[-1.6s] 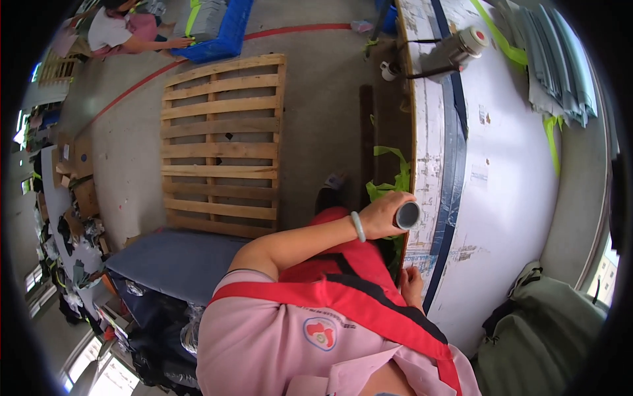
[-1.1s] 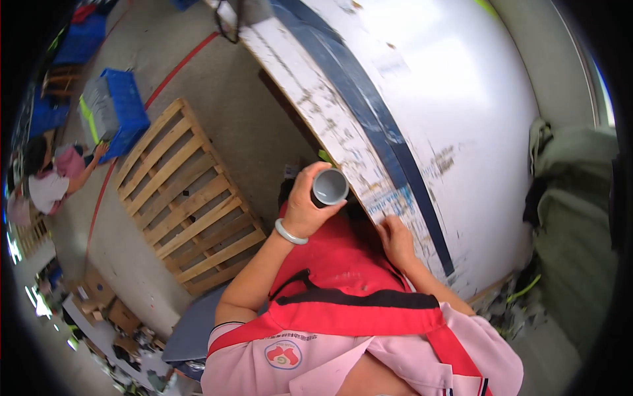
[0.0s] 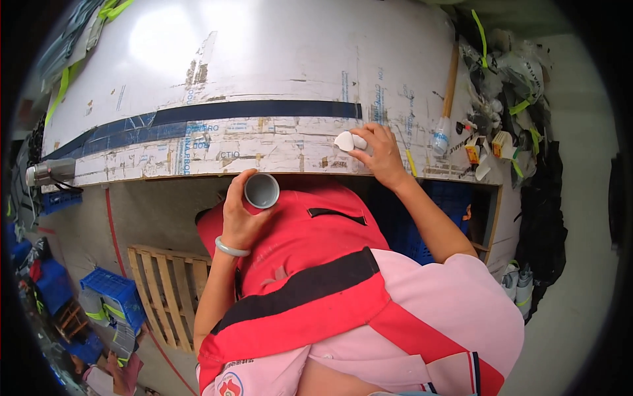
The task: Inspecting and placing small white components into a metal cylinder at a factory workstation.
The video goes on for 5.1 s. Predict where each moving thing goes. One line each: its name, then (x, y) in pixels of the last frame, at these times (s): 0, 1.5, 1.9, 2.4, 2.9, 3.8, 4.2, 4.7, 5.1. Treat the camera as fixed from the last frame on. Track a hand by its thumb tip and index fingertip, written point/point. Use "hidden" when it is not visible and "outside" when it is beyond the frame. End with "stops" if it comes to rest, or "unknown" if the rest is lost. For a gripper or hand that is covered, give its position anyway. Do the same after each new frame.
small metal cup with grey interior: (261, 191) (331, 174) (332, 178) (330, 179) (330, 180) (333, 181) (331, 181) stops
left hand: (273, 204)/(254, 171) (336, 191)/(329, 155) (334, 194)/(329, 158) (332, 195)/(329, 160) (332, 196)/(328, 160) (337, 198)/(334, 164) (337, 197)/(328, 161) (332, 197)/(325, 160) (333, 197)/(323, 160)
right hand: (354, 151)/(355, 133) (366, 138)/(365, 134) (365, 135)/(362, 129) (365, 131)/(360, 126) (365, 131)/(362, 127) (341, 188)/(337, 186) (367, 140)/(364, 138) (364, 134)/(362, 131) (362, 131)/(360, 127)

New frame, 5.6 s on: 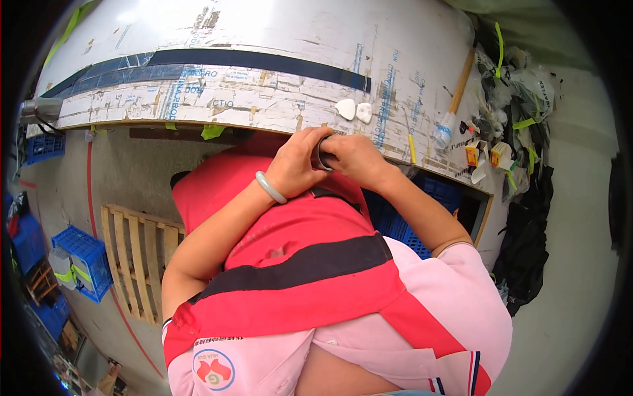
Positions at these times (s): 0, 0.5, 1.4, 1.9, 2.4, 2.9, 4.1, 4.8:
right hand: (323, 158)/(319, 152) (348, 119)/(346, 116) (355, 99)/(352, 95) unknown

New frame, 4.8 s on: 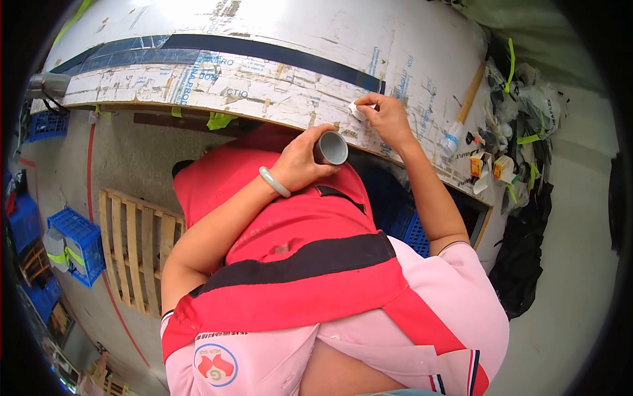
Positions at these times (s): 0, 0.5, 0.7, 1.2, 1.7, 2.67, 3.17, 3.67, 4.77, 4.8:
small metal cup with grey interior: (330, 148) (331, 149) (331, 149) (331, 148) (330, 148) (332, 152) (332, 153) (331, 154) (328, 161) (327, 160)
right hand: (359, 108)/(357, 105) (362, 102)/(359, 100) (362, 101)/(359, 99) (362, 101)/(359, 98) (356, 118)/(351, 116) (367, 115)/(364, 114) (371, 112)/(368, 111) (372, 107)/(370, 106) (333, 172)/(329, 166) (333, 174)/(328, 168)

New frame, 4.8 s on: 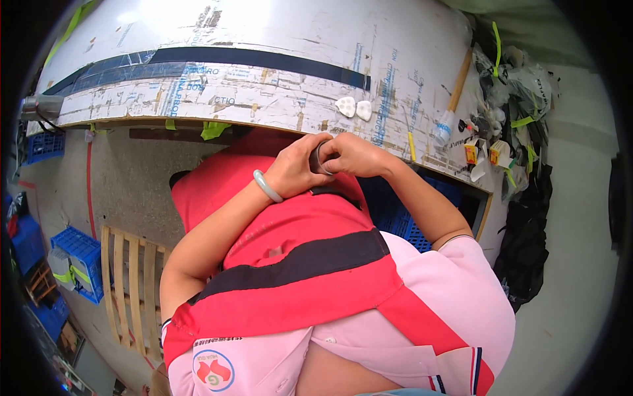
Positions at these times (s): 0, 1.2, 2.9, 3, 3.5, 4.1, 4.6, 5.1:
small metal cup with grey interior: (318, 159) (323, 156) (321, 155) (321, 155) (321, 154) (321, 156) (321, 146) (316, 160)
left hand: (330, 178)/(329, 138) (329, 177)/(326, 137) (327, 176)/(324, 134) (327, 176)/(324, 134) (327, 175)/(324, 135) (327, 178)/(324, 138) (327, 164)/(319, 126) (324, 175)/(323, 137)
right hand: (325, 173)/(320, 167) (373, 112)/(370, 111) (366, 109)/(364, 107) (366, 110)/(363, 107) (365, 109)/(363, 107) (367, 111)/(365, 108) (325, 144)/(321, 146) (322, 170)/(317, 168)

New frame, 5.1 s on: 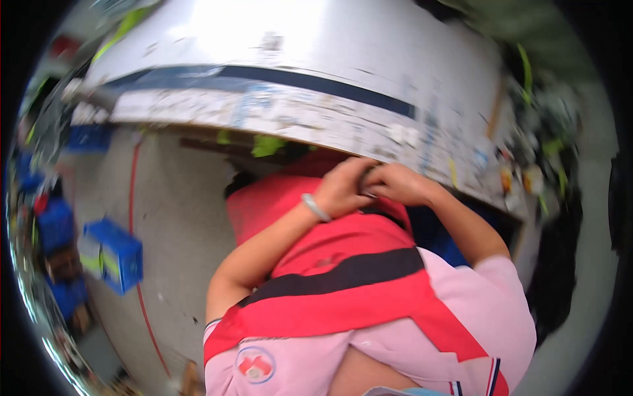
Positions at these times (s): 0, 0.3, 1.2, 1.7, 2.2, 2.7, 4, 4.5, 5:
right hand: (372, 192)/(367, 190) (393, 167)/(383, 167) (413, 131)/(408, 130) (409, 141)/(403, 139) (404, 139)/(399, 137) (404, 139)/(398, 136) (422, 145)/(409, 138) stops

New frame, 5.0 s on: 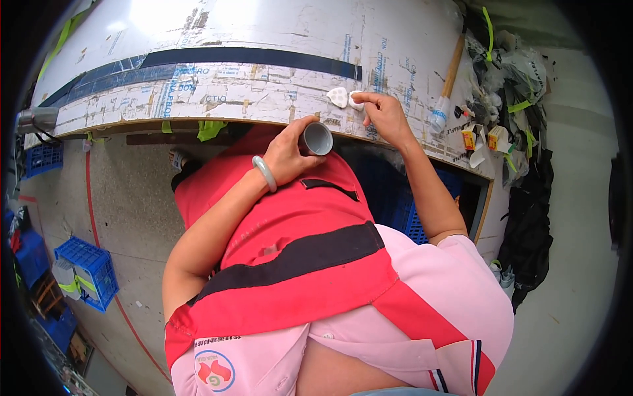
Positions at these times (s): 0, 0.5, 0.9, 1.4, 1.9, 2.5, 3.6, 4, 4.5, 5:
right hand: (366, 104)/(354, 98) (330, 154)/(313, 150) (364, 114)/(348, 110) (369, 105)/(354, 101) (369, 106)/(354, 99) (369, 106)/(355, 99) (366, 102)/(353, 96) (355, 103)/(344, 96) (335, 149)/(320, 148) (360, 108)/(344, 103)

